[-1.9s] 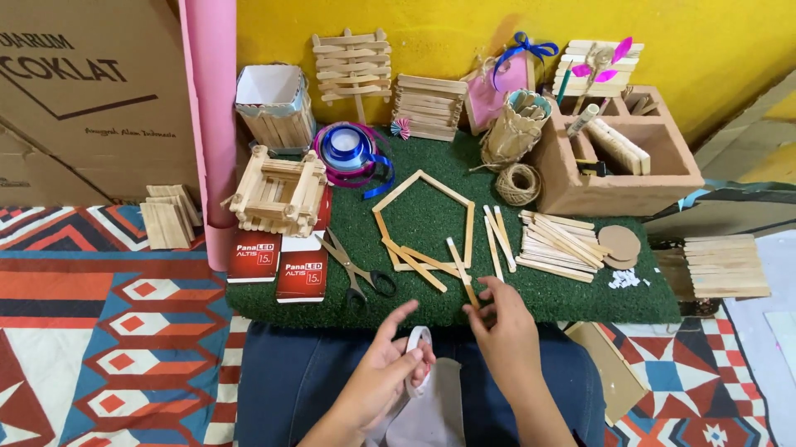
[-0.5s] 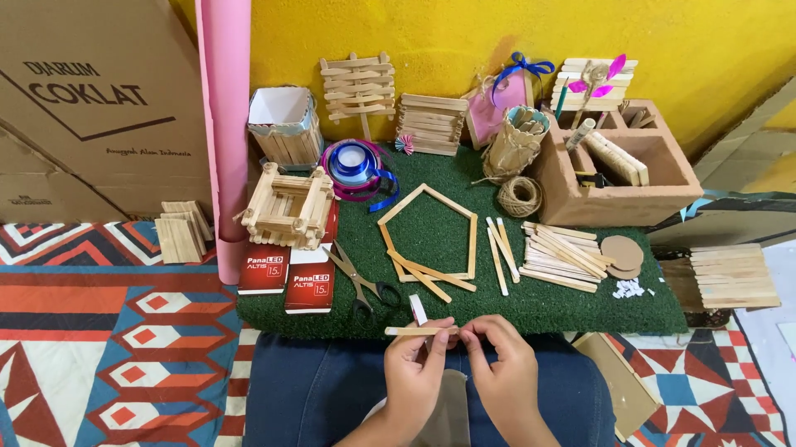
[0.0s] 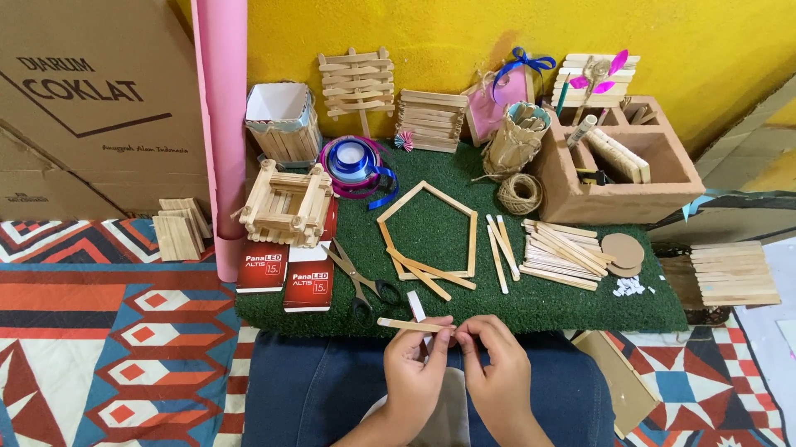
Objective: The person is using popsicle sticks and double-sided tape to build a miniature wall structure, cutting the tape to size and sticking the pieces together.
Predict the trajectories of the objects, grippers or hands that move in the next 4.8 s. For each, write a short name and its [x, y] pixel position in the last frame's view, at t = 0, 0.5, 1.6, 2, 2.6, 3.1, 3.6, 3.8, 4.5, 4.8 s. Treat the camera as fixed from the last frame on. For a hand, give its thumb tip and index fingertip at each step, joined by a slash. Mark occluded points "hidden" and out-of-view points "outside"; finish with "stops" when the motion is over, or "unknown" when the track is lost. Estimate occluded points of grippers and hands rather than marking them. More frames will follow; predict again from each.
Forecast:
white double-sided tape roll: [419, 318] [418, 320] [396, 308] [398, 314] [408, 318] [409, 327] [405, 326] [406, 327] [399, 333] [388, 334]
wooden popsicle stick: [417, 327] [420, 336] [398, 336] [389, 327] [394, 318] [494, 246] [493, 248] stops
left hand: [450, 336]/[452, 323] [451, 338]/[452, 328] [432, 337]/[432, 325] [427, 334]/[426, 326] [433, 335]/[431, 324] [423, 332]/[423, 299] [413, 339]/[408, 309] [412, 339]/[409, 310] [411, 369]/[398, 312] [406, 372]/[399, 318]
right hand: [461, 339]/[460, 337] [458, 338]/[460, 335] [440, 377]/[435, 329] [460, 354]/[478, 308] [443, 338]/[446, 334] [521, 287]/[523, 288] [515, 276]/[522, 261] [513, 280]/[510, 275] [418, 358]/[418, 326] [408, 359]/[411, 344]

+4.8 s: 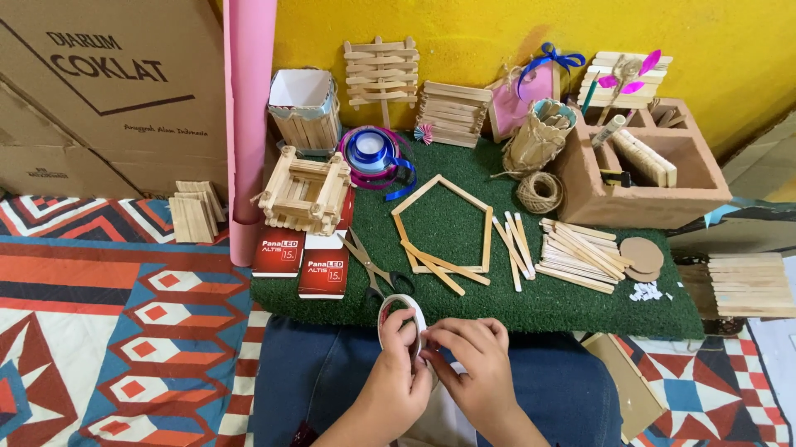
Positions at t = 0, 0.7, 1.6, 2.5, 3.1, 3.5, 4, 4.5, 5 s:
white double-sided tape roll: [402, 328] [407, 325] [408, 324] [346, 339] [373, 338] [400, 347] [410, 353] [409, 356] [374, 348]
black-handled scissors: [372, 267] [372, 267] [372, 267] [364, 273] [433, 340] [450, 355] [454, 358] [458, 362] [445, 326]
left hand: [418, 366]/[414, 313] [442, 363]/[441, 327] [432, 368]/[425, 323] [346, 333]/[346, 311] [375, 334]/[377, 313] [401, 348]/[411, 328] [407, 353]/[417, 332] [408, 357]/[420, 339] [379, 351]/[385, 319]
right hand: [421, 354]/[425, 339] [436, 352]/[441, 338] [436, 350]/[442, 323] [392, 296]/[390, 286] [430, 398]/[443, 342] [458, 408]/[459, 364] [462, 412]/[467, 369] [465, 416]/[477, 372] [442, 378]/[457, 322]

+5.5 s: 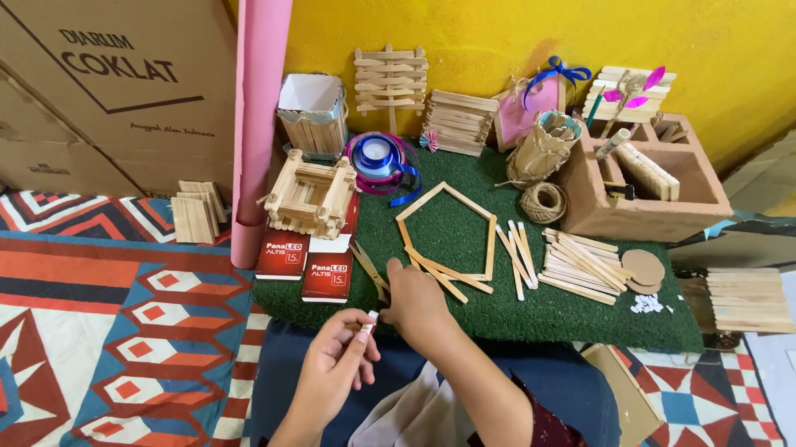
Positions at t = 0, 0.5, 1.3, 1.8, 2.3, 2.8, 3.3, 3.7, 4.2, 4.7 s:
white double-sided tape roll: [366, 335] [387, 344] [415, 378] [439, 360] [432, 345] [419, 331] [419, 330] [412, 325] [418, 341] [423, 341]
darker wooden popsicle stick: [458, 276] [458, 276] [468, 272] [458, 278] [419, 332] [411, 347] [418, 371] [406, 371] [425, 332] [473, 270]
left hand: [364, 335]/[373, 321] [386, 351]/[397, 318] [410, 377]/[432, 346] [456, 378]/[467, 339] [448, 351]/[449, 346] [449, 350]/[449, 347] [455, 358]/[449, 351] [448, 361]/[439, 357] [445, 362]/[436, 336] [429, 356]/[427, 333]
right hand: [391, 316]/[398, 281] [406, 334]/[403, 324] [496, 299]/[503, 276] [490, 309]/[504, 283] [472, 356]/[475, 332] [465, 354]/[462, 355] [462, 356]/[463, 353] [453, 350]/[471, 340] [475, 349]/[471, 341] [508, 295]/[513, 294]

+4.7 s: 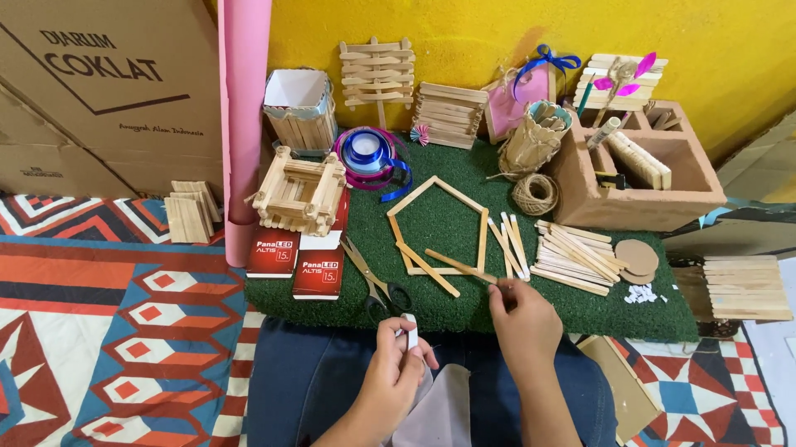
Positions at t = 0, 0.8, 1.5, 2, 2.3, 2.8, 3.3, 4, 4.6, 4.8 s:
white double-sided tape roll: [409, 338] [407, 338] [370, 355] [356, 359] [359, 356] [372, 356] [378, 358] [374, 359] [383, 357] [383, 358]
black-handled scissors: [371, 278] [371, 278] [371, 278] [376, 284] [411, 296] [434, 361] [438, 361] stops
left hand: [416, 353]/[414, 330] [419, 377]/[409, 327] [367, 341]/[371, 332] [347, 335]/[352, 316] [355, 334]/[361, 318] [384, 346]/[387, 327] [388, 354]/[393, 331] [385, 355]/[393, 339] [396, 356]/[397, 334] [394, 358]/[397, 335]
right hand: [496, 290]/[501, 289] [421, 365]/[422, 347] [398, 315]/[394, 306] [404, 303]/[401, 292] [430, 335]/[421, 296] [432, 403]/[441, 363] [440, 403]/[450, 367] [448, 406]/[449, 363] [460, 392]/[449, 360] [461, 392]/[450, 360]

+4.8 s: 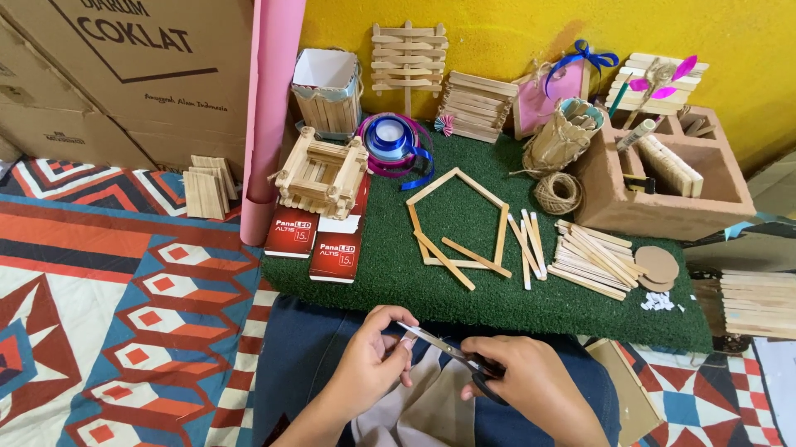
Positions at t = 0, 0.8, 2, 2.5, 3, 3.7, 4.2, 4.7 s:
white double-sided tape roll: [399, 346] [382, 349] [399, 352] [412, 345] hidden hidden hidden hidden
black-handled scissors: [458, 355] [462, 322] [390, 269] stops
darker wooden popsicle stick: [476, 257] [476, 257] [476, 257] [482, 256] [439, 316] [459, 336] [460, 338] [457, 342]
left hand: [411, 347]/[415, 325] [383, 347]/[390, 319] [392, 325]/[394, 279] [423, 341]/[432, 310] [440, 323]/[454, 330] [453, 360]/[464, 332] [450, 366]/[460, 355] [450, 369]/[459, 356]
right hand: [476, 387]/[466, 354] [456, 365]/[478, 329] [464, 293]/[461, 285] [502, 267]/[502, 251] [450, 356]/[455, 340] [477, 321]/[473, 318] [475, 323]/[474, 322] [472, 327]/[474, 323]

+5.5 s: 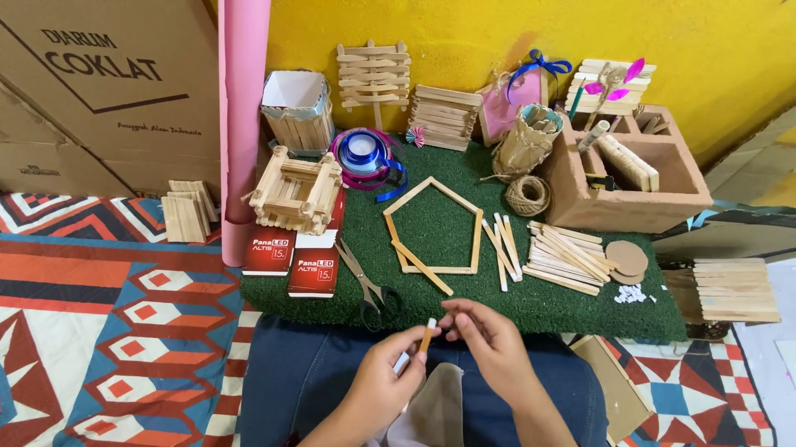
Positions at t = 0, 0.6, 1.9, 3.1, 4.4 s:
white double-sided tape roll: [404, 359] [390, 344] [399, 339] [396, 326] [399, 326]
darker wooden popsicle stick: [423, 348] [499, 265] [495, 253] stops
left hand: [421, 360]/[435, 335] [398, 356]/[398, 311] [427, 385]/[426, 340] [420, 370]/[425, 335] [417, 364]/[400, 312]
right hand: [460, 321]/[444, 306] [502, 282]/[504, 269] [425, 364]/[425, 338] [422, 354]/[423, 337] [428, 353]/[424, 334]

